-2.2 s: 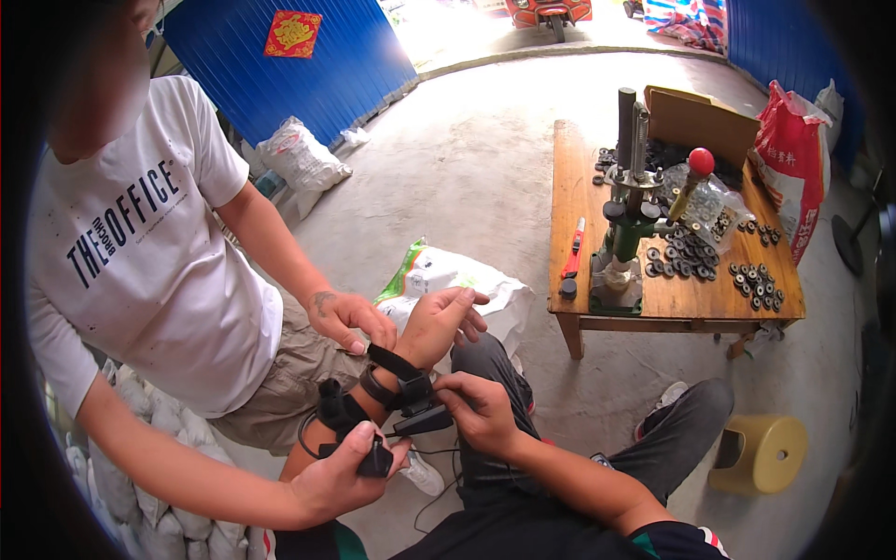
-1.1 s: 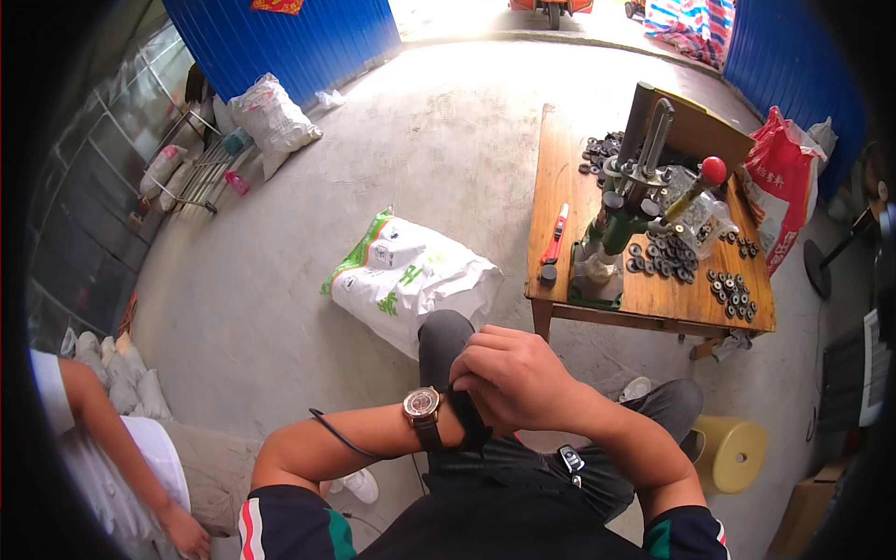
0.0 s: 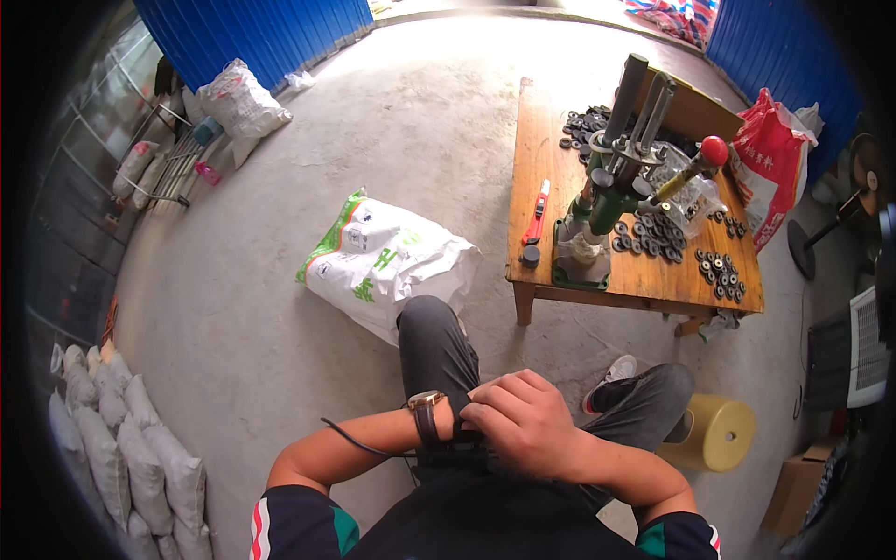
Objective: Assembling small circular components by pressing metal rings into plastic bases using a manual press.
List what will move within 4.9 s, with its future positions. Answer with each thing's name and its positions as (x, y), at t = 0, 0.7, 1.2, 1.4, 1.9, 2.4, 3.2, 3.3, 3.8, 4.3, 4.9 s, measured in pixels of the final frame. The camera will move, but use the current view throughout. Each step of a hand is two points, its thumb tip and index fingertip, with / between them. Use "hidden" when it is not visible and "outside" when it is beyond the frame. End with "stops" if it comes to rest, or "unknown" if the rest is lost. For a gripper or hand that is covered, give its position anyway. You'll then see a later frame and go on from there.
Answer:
left hand: (548, 424)/(550, 413) (551, 399)/(557, 393) (698, 349)/(693, 389) (695, 348)/(694, 366) (679, 342)/(673, 342) (680, 359)/(675, 372) (634, 400)/(645, 398) (631, 406)/(643, 403) (629, 417)/(640, 415) (622, 444)/(636, 441) (670, 459)/(679, 451)
right hand: (475, 427)/(472, 415) (589, 377)/(599, 349) (616, 457)/(628, 426) (584, 435)/(594, 406) (574, 420)/(589, 407) (567, 425)/(582, 403) (729, 532)/(740, 518) (752, 534)/(758, 522) (717, 499)/(736, 490) (686, 462)/(703, 451) (723, 410)/(729, 399)

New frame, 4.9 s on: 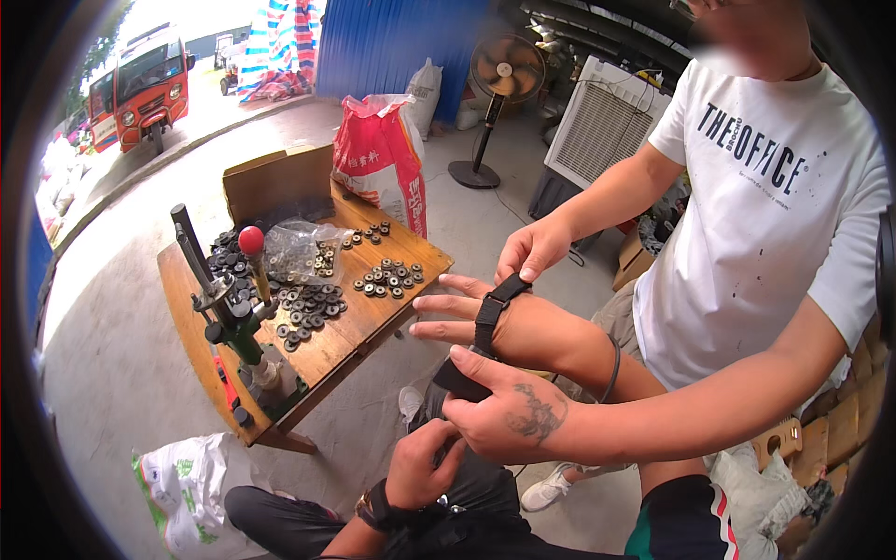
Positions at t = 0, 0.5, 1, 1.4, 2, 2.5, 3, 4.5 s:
left hand: (462, 444)/(461, 434) (453, 443)/(456, 434) (447, 450)/(450, 442) (453, 453)/(457, 444) (444, 439)/(435, 404) (444, 457)/(429, 419) (445, 469)/(434, 428) (255, 429)/(242, 414)
right hand: (449, 382)/(441, 373) (472, 367)/(460, 364) (446, 278)/(439, 272) (463, 255)/(447, 245) (358, 384)/(340, 372) (339, 411)/(318, 403) (339, 448)/(322, 443) (328, 444)/(314, 442)

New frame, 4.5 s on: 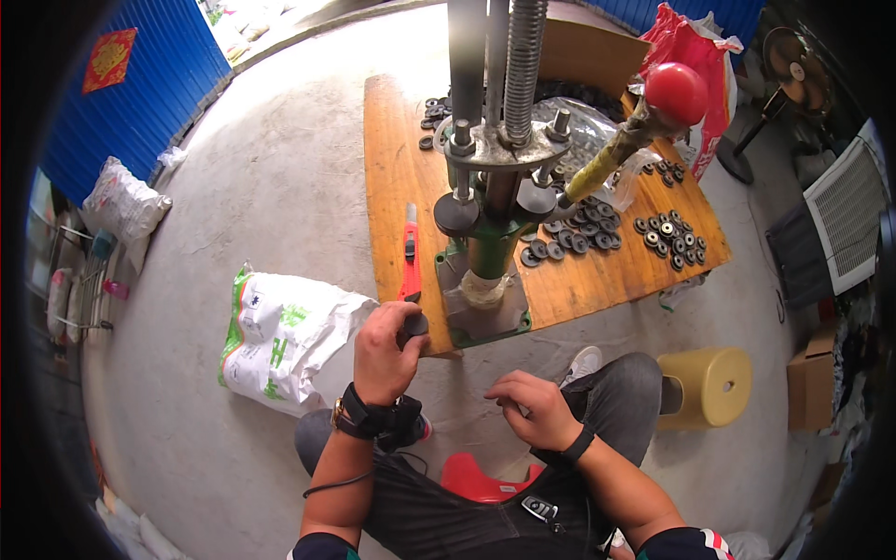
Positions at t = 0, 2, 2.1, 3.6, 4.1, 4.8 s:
dark round press adjustment knob: (455, 213) (451, 224) (450, 225) (450, 211) (451, 196) (497, 181)
grey round press adjustment knob: (536, 197) (542, 220) (539, 225) (519, 197) (523, 185) (567, 178)
left hand: (421, 339)/(415, 314) (447, 240)/(426, 197) (441, 243)/(421, 204) (449, 203)/(459, 177) (448, 198)/(459, 175) (492, 188)/(497, 166)
right hand: (505, 402)/(491, 395) (521, 241)/(527, 188) (529, 245)/(533, 195) (524, 183)/(513, 167) (528, 179)/(525, 165) (561, 167)/(555, 168)

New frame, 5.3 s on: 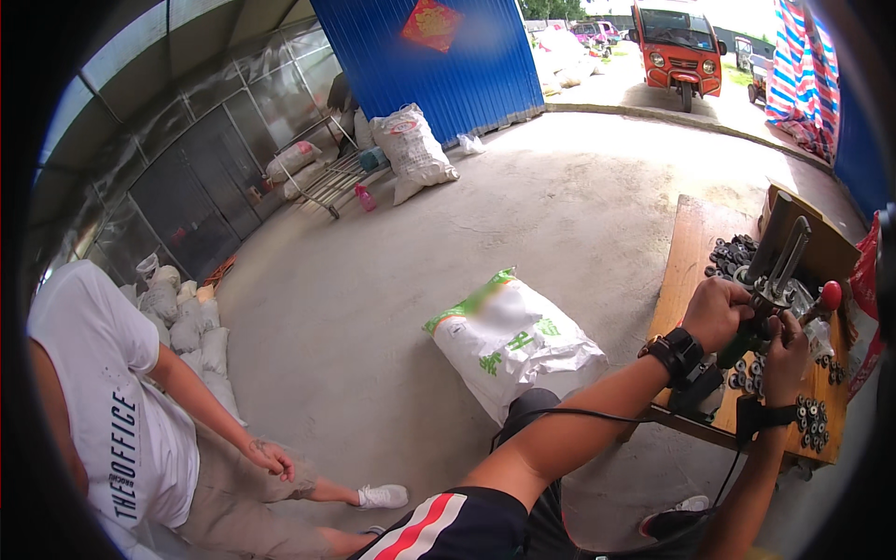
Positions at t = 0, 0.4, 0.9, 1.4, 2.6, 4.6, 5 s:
black plastic wheel with metal ring: hidden hidden hidden (772, 411) (699, 441) (701, 423) (694, 379)
left hand: (744, 313)/(749, 301) (734, 306)/(738, 299) (729, 311)/(734, 294) (686, 462)/(701, 457) (703, 434)/(708, 439) (697, 436)/(713, 408) (693, 394)/(696, 367)
right hand: (772, 319)/(774, 313) (763, 313)/(760, 308) (770, 330)/(771, 318) (773, 412)/(777, 400) (750, 396)/(756, 381) (696, 431)/(708, 413) (801, 368)/(802, 350)

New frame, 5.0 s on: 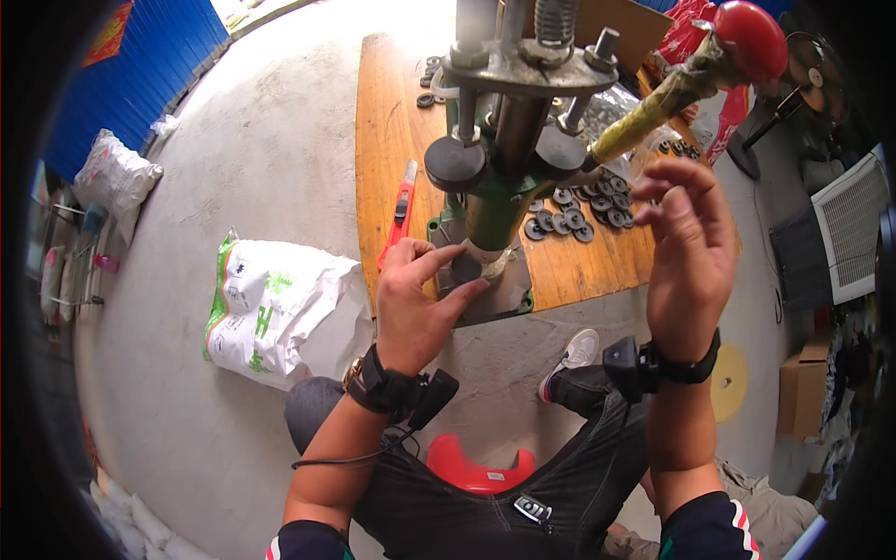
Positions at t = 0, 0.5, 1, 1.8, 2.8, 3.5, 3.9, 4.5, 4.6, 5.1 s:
press lever with red ball knob: (672, 94) (663, 218) (610, 274) (676, 234) (674, 94) stops
black plastic wheel with metal ring: (466, 267) (462, 263) (462, 261) (466, 255) (492, 335) (504, 349) (542, 375) stops
left hand: (479, 287)/(459, 249) (492, 265)/(476, 235) (492, 272)/(469, 240) (498, 264)/(476, 232) (487, 366)/(486, 309) (497, 372)/(501, 327) (527, 391)/(536, 365) (546, 376)/(554, 372) (539, 375)/(549, 374) (529, 377)/(534, 368)
right hand: (676, 200)/(657, 162) (820, 265)/(775, 96) (619, 411)/(597, 395) (773, 353)/(759, 258) (535, 346)/(510, 323) (515, 366)/(504, 332) (538, 389)/(548, 360) (552, 394)/(567, 379) (548, 394)/(563, 381) (546, 386)/(558, 370)

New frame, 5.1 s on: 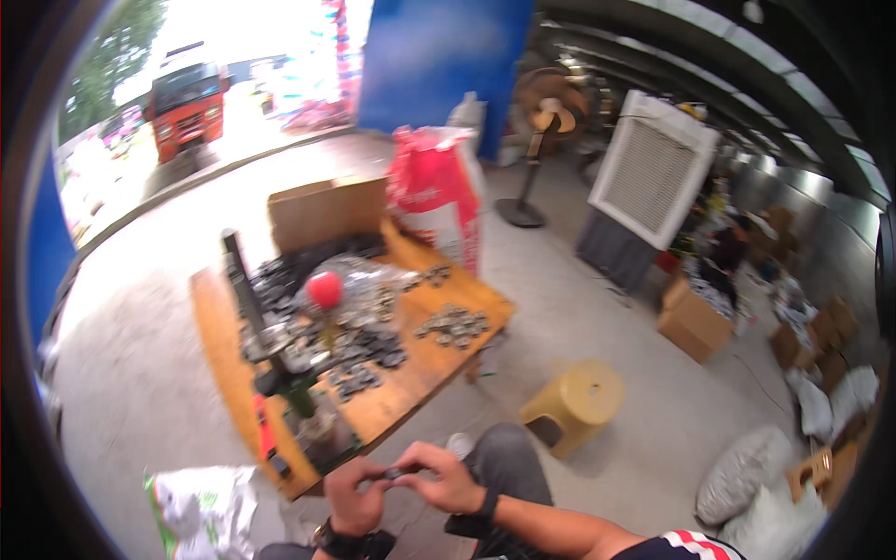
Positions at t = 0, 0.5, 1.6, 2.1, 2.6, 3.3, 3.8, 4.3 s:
black plastic wheel with metal ring: (392, 475) (381, 456) (373, 465) (371, 462) (343, 479) (350, 484) (350, 488) hidden
left hand: (385, 481)/(383, 474) (381, 468)/(370, 455) (373, 474)/(362, 466) (371, 473)/(359, 465) (346, 496)/(333, 489) (354, 502)/(340, 494) (351, 502)/(346, 493) unknown
right hand: (396, 480)/(396, 468) (386, 458)/(387, 447) (380, 468)/(378, 455) (378, 465)/(376, 452) (351, 482)/(346, 469) (354, 480)/(345, 475) (354, 486)/(344, 481) (356, 490)/(347, 486)

